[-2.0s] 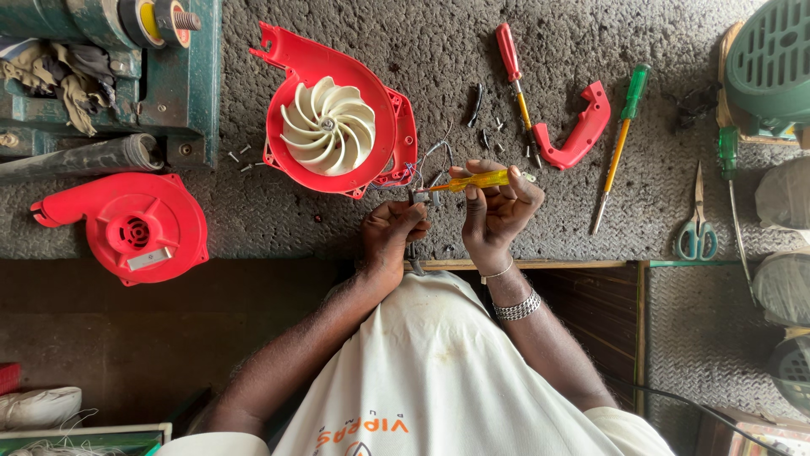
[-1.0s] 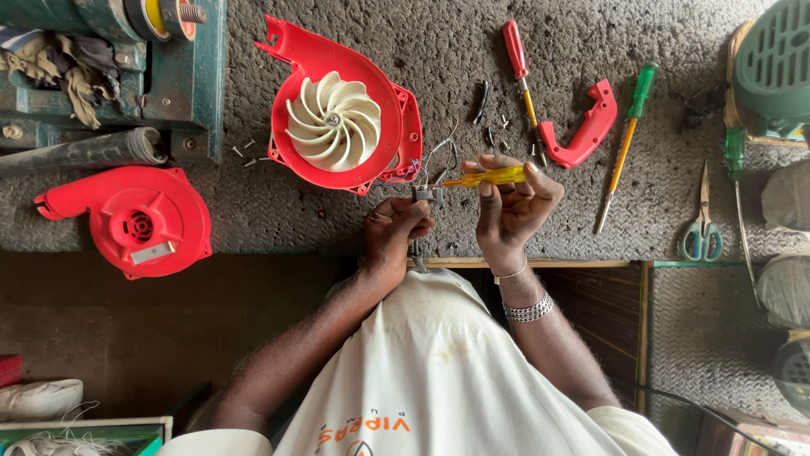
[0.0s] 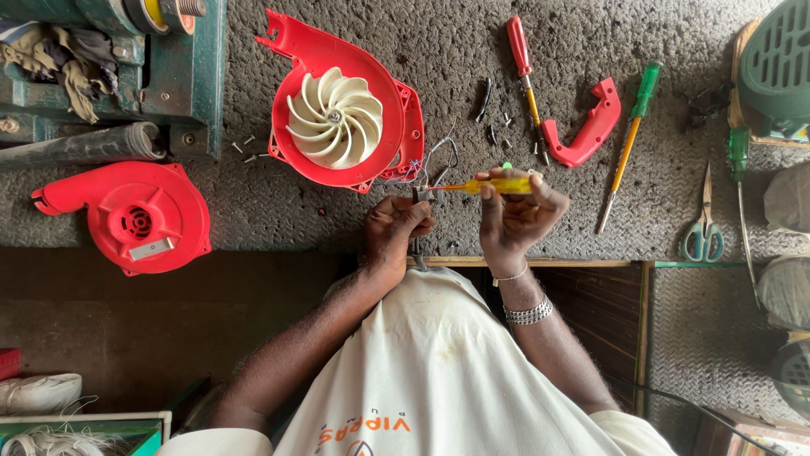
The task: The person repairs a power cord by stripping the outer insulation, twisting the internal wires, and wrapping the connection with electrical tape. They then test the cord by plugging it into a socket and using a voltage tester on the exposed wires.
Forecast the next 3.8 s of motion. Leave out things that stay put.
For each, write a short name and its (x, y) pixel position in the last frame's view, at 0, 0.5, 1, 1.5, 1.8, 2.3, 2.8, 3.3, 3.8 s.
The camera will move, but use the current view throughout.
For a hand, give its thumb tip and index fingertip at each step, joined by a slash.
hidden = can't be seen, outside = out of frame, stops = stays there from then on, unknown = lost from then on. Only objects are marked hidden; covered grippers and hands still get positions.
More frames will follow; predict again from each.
yellow voltage tester screwdriver: (491, 186) (482, 193) (480, 188) (515, 136) (516, 122) (515, 121) (516, 123) (615, 160) outside
black power cord with plug: (418, 258) (418, 258) (417, 257) (416, 254) (416, 252) (418, 251) (417, 249) (460, 278) (517, 317)
small grey switch with wires: (424, 194) (423, 194) (421, 195) (425, 191) (424, 191) (426, 189) (426, 189) (434, 190) (405, 216)
left hand: (425, 206)/(419, 207) (423, 206)/(417, 208) (422, 208)/(417, 209) (420, 203)/(416, 204) (419, 202)/(416, 202) (421, 200)/(416, 202) (421, 200)/(417, 201) (434, 202)/(430, 209) (409, 219)/(410, 231)
right hand: (489, 187)/(530, 181) (475, 199)/(529, 190) (476, 198)/(508, 182) (528, 133)/(555, 124) (526, 118)/(553, 104) (523, 116)/(551, 104) (523, 119)/(550, 106) (630, 160)/(668, 147) outside

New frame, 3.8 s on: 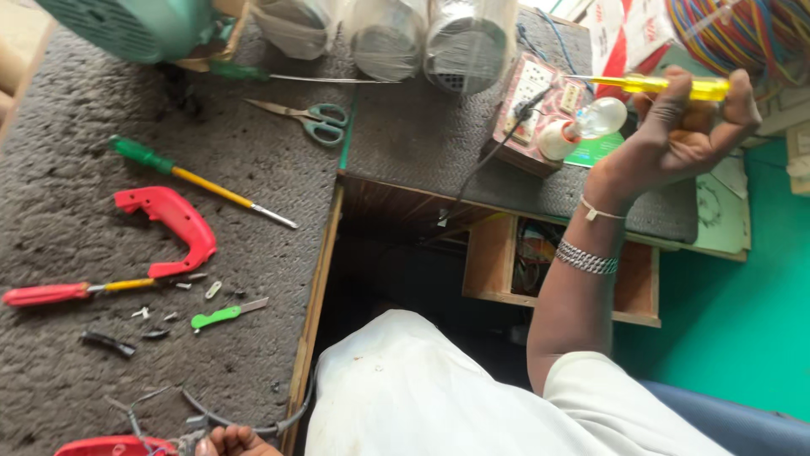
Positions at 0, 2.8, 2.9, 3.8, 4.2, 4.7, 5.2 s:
yellow voltage tester screwdriver: (658, 86) (673, 123) (668, 123) (201, 396) (90, 426) outside outside
black power cord with plug: (285, 422) (537, 186) (537, 186) outside outside outside outside
small grey switch with wires: (192, 438) hidden hidden outside outside outside outside
right hand: (688, 83)/(739, 77) (690, 127)/(728, 117) (685, 127)/(721, 115) (215, 378)/(209, 351) (105, 405)/(96, 384) (113, 447)/(94, 425) outside

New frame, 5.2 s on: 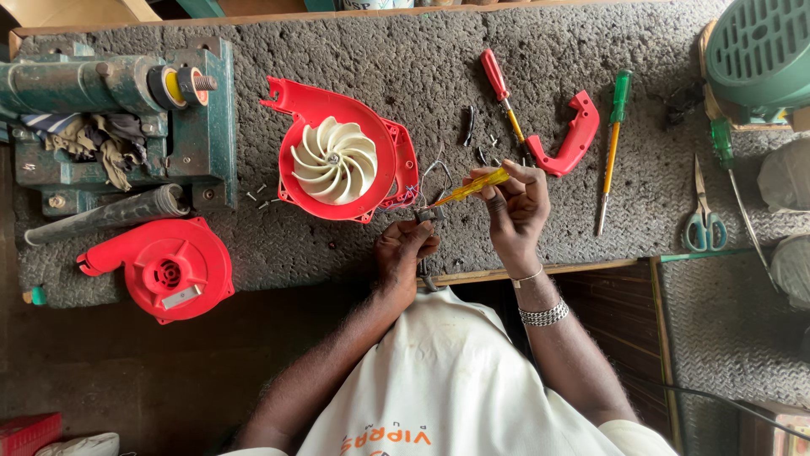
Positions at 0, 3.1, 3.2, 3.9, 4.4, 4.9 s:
yellow voltage tester screwdriver: (472, 187) outside outside (723, 169) (629, 118) (649, 130)
black power cord with plug: (425, 275) (723, 385) (732, 373) (603, 202) (568, 208) (564, 202)
small grey switch with wires: (425, 215) (431, 233) (428, 232) (424, 253) stops
left hand: (429, 228)/(423, 227) (436, 250)/(435, 252) (434, 249)/(435, 249) (424, 263)/(419, 252) (430, 283)/(406, 280) (452, 280)/(443, 275)
right hand: (487, 187)/(502, 167) outside outside (686, 139)/(697, 129) (607, 118)/(616, 109) (617, 132)/(629, 125)

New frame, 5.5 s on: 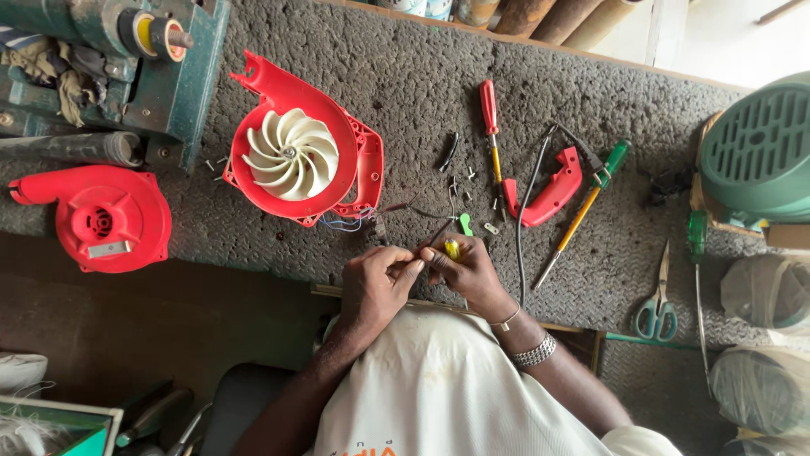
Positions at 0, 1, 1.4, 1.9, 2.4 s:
yellow voltage tester screwdriver: (452, 250) (480, 246) (483, 238) (480, 240) hidden
black power cord with plug: (519, 225) (525, 213) (527, 209) (527, 212) (537, 227)
left hand: (419, 263)/(410, 257) (420, 213)/(420, 200) (425, 211)/(431, 198) (422, 206)/(424, 193) (420, 199)/(422, 189)
right hand: (424, 251)/(422, 256) (459, 240)/(483, 250) (460, 239)/(479, 247) (455, 246)/(476, 229) (476, 230)/(474, 192)

